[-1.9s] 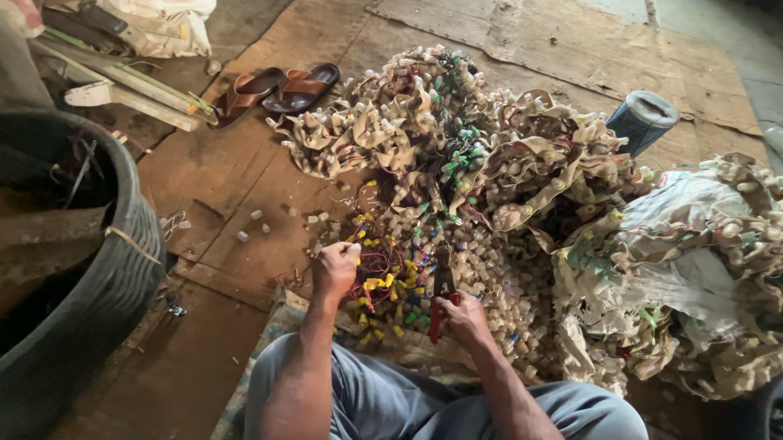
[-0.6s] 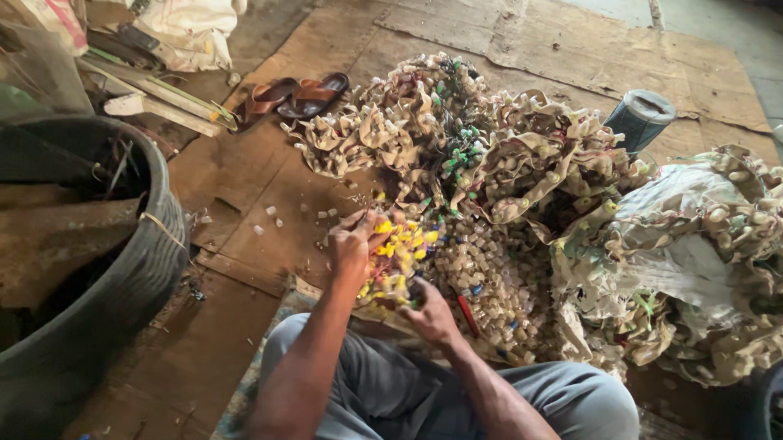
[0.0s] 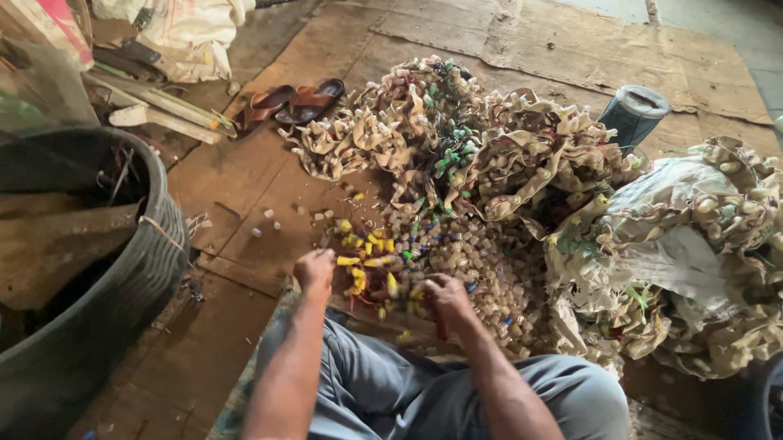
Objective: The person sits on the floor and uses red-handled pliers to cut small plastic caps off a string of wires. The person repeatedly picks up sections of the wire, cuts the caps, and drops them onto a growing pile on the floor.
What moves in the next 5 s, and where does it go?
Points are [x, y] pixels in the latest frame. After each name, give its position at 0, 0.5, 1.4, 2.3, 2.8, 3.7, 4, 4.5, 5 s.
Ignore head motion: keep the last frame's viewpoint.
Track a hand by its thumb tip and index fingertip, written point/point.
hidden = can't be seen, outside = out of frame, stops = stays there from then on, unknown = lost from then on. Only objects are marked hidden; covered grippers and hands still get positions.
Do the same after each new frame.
red-handled pliers: [442, 320] [442, 320] [442, 320] [442, 320] [442, 320] [446, 278] [500, 229] [433, 283] [427, 286]
left hand: [332, 239]/[333, 239] [340, 247]/[328, 235] [405, 287]/[407, 286] [417, 274]/[416, 273] [412, 278]/[415, 269] [417, 262]/[416, 261] [418, 258]/[417, 257] [410, 250]/[410, 246] [411, 255]/[410, 250]
right hand: [423, 276]/[420, 274] [437, 269]/[429, 277] [424, 280]/[424, 270] [466, 269]/[477, 247] [454, 274]/[450, 274] [457, 307]/[453, 305] [504, 275]/[505, 250] [443, 327]/[435, 308] [437, 329]/[430, 313]

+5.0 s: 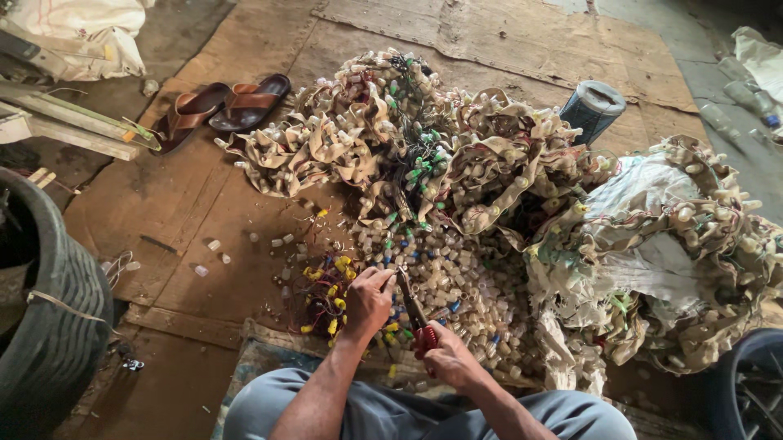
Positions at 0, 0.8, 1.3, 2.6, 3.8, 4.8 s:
red-handled pliers: [417, 318] [445, 310] [428, 322] [428, 346] stops
left hand: [393, 278]/[392, 272] [370, 257]/[374, 250] [379, 288]/[380, 289] [391, 305]/[395, 301] [388, 305]/[393, 298] [395, 289]/[394, 285]
right hand: [427, 359]/[417, 340] [436, 307]/[439, 328] [424, 332]/[423, 339] [412, 291]/[410, 296] [414, 295]/[410, 294] [432, 348]/[435, 346]

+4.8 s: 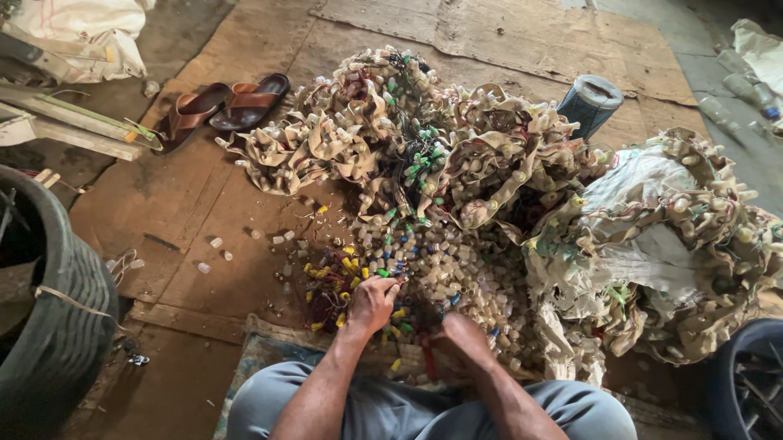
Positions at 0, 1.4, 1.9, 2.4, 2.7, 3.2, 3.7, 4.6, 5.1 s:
red-handled pliers: [428, 345] [415, 328] [415, 326] [417, 317] [433, 313] [431, 334] [434, 339] [438, 347] [438, 347]
left hand: [397, 286]/[396, 282] [379, 284]/[381, 283] [373, 294]/[385, 287] [378, 287]/[385, 278] [371, 271]/[369, 257] [369, 281]/[374, 279] [361, 292]/[359, 284] [388, 306]/[391, 303] [388, 308]/[392, 305]
right hand: [434, 345]/[437, 342] [422, 360]/[420, 344] [419, 357]/[421, 342] [408, 329]/[411, 340] [424, 319]/[423, 319] [423, 326]/[419, 325] [422, 314]/[429, 308] [415, 301]/[412, 293] [417, 305]/[412, 297]

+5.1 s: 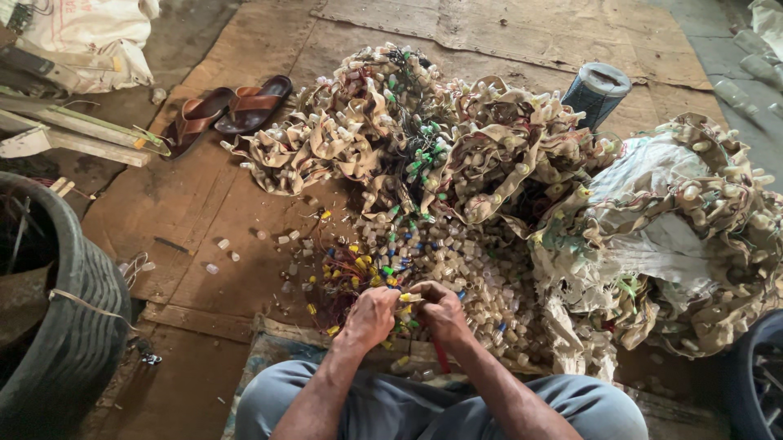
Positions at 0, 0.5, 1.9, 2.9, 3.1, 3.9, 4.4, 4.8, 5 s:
red-handled pliers: [438, 345] [438, 345] [429, 312] [413, 316] [414, 317] [410, 318] [408, 337] [404, 324] [399, 322]
left hand: [387, 307]/[391, 304] [389, 306]/[394, 301] [378, 274]/[377, 274] [373, 287]/[380, 284] [370, 292]/[376, 291] [378, 280]/[379, 281] [377, 280]/[377, 282] [375, 277]/[375, 280] [374, 275]/[373, 274]
right hand: [416, 303]/[411, 295] [414, 293]/[412, 289] [431, 340]/[424, 324] [430, 339]/[425, 332] [430, 340]/[428, 332] [401, 330]/[404, 339] [413, 344]/[415, 328] [410, 347]/[407, 337] [409, 345]/[410, 338]

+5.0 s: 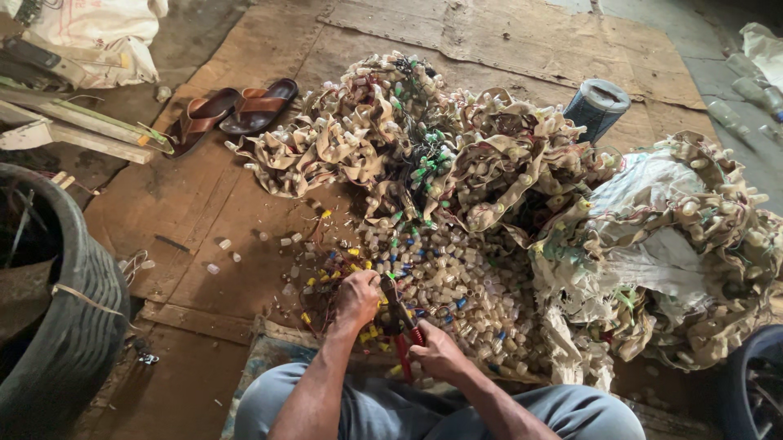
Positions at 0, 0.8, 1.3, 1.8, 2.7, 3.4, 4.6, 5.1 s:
red-handled pliers: [403, 325] [408, 323] [407, 323] [409, 315] [437, 297] [447, 346] stops
left hand: [379, 277]/[377, 277] [377, 277]/[377, 278] [382, 281]/[382, 280] [383, 279]/[383, 278] [382, 280]/[378, 269] [400, 306]/[410, 296] [398, 305]/[402, 308] [401, 303]/[403, 305]
right hand: [412, 348]/[414, 342] [414, 349]/[415, 338] [409, 343]/[412, 336] [400, 326]/[408, 338] [437, 311]/[431, 313] [419, 294]/[413, 300] stops

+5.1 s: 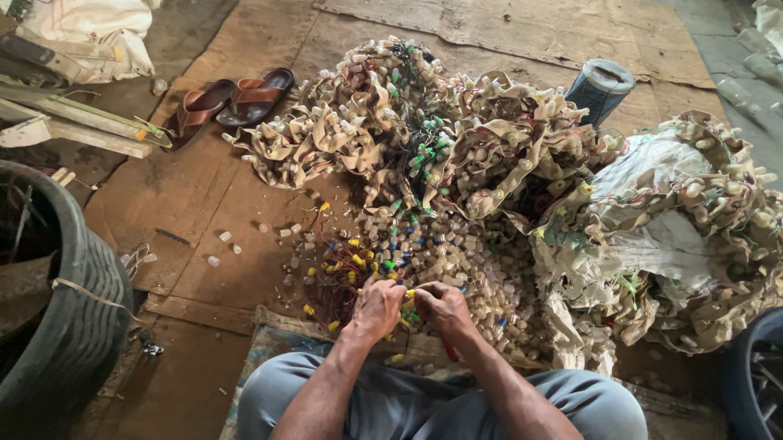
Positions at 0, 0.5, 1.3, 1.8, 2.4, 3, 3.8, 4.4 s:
red-handled pliers: [445, 340] [445, 340] [422, 310] [412, 313] [413, 312] [411, 306] [430, 296] [439, 338]
left hand: [399, 296]/[400, 298] [407, 293]/[410, 285] [374, 268]/[376, 264] [377, 276]/[378, 278] [377, 277]/[380, 281] [379, 280]/[382, 280] [393, 276]/[390, 275] [396, 288]/[399, 278]
right hand: [420, 289]/[417, 291] [425, 284]/[420, 287] [425, 338]/[422, 326] [417, 339]/[418, 330] [421, 336]/[422, 327] [419, 329]/[424, 317] [426, 306]/[421, 309] [412, 298]/[416, 285]

